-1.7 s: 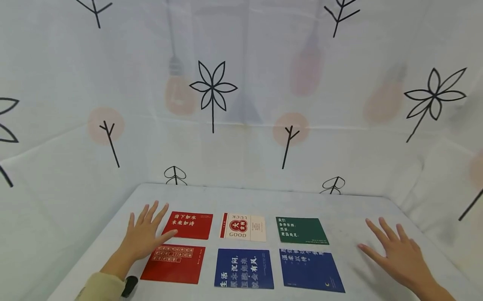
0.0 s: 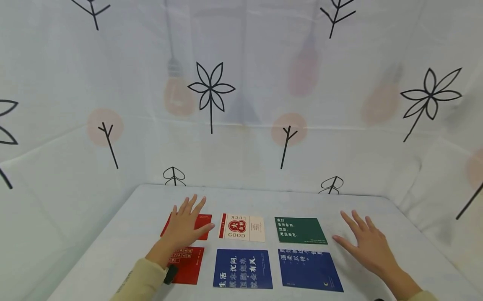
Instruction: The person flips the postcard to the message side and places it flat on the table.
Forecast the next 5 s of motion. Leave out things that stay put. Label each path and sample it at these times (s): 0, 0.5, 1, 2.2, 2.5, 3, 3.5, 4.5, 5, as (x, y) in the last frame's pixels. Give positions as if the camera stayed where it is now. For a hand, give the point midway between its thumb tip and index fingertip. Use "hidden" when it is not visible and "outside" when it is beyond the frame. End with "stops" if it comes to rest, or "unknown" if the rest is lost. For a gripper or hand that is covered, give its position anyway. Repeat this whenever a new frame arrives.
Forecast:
left hand: (215, 213) (226, 213) (237, 214) (262, 217) (267, 217) (273, 219) (279, 219) (287, 225) (288, 228)
right hand: (346, 225) (342, 225) (338, 226) (331, 223) (330, 222) (327, 221) (326, 223) (328, 227) (327, 229)

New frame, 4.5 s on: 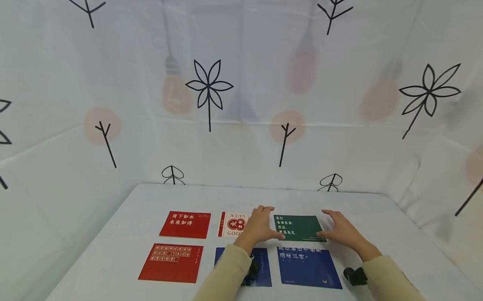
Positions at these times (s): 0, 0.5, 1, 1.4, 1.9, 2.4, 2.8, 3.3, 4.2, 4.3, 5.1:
green postcard with white back: (300, 228) (300, 228) (300, 228) (299, 228) (299, 227) (299, 226) (299, 226) (300, 225) (300, 218) stops

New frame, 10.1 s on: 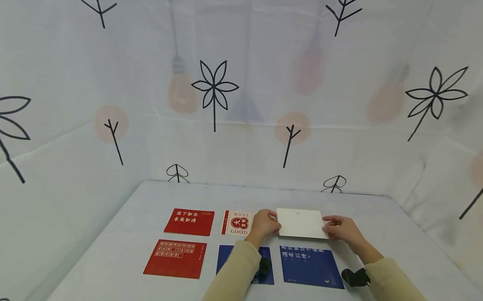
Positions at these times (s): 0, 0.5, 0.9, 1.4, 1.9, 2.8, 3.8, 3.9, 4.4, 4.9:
left hand: (287, 223) (286, 227) (285, 227) (285, 228) (286, 227) (289, 227) (290, 233) (290, 233) (290, 239) (291, 244)
right hand: (332, 225) (331, 230) (331, 231) (331, 232) (331, 232) (332, 232) (336, 239) (337, 240) (336, 245) (337, 250)

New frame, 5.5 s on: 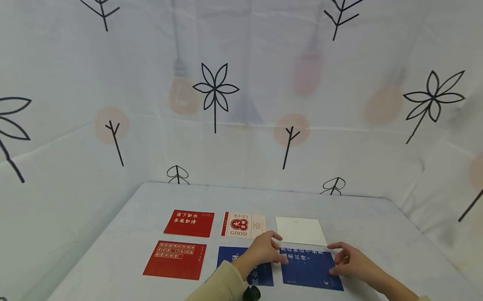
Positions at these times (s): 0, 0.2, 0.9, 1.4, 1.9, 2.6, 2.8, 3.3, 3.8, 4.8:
blue crescent-moon postcard with white back: (310, 268) (310, 268) (310, 268) (310, 268) (310, 267) (310, 263) (310, 261) (310, 254) (311, 250) (314, 248)
left hand: (293, 252) (292, 255) (290, 261) (289, 262) (290, 261) (290, 255) (291, 257) (291, 256) (293, 253) (293, 248)
right hand: (336, 261) (337, 263) (338, 265) (338, 266) (340, 264) (341, 264) (341, 265) (342, 257) (348, 252) (350, 250)

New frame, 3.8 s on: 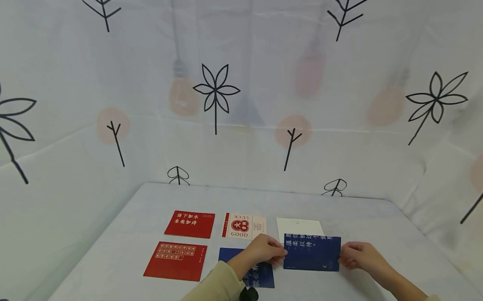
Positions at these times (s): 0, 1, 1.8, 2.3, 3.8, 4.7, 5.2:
blue crescent-moon postcard with white back: (312, 253) (315, 250) (314, 249) (314, 250) (313, 259) (313, 266) (312, 267)
right hand: (349, 254) (351, 253) (349, 253) (349, 254) (344, 255) (344, 264) (343, 266)

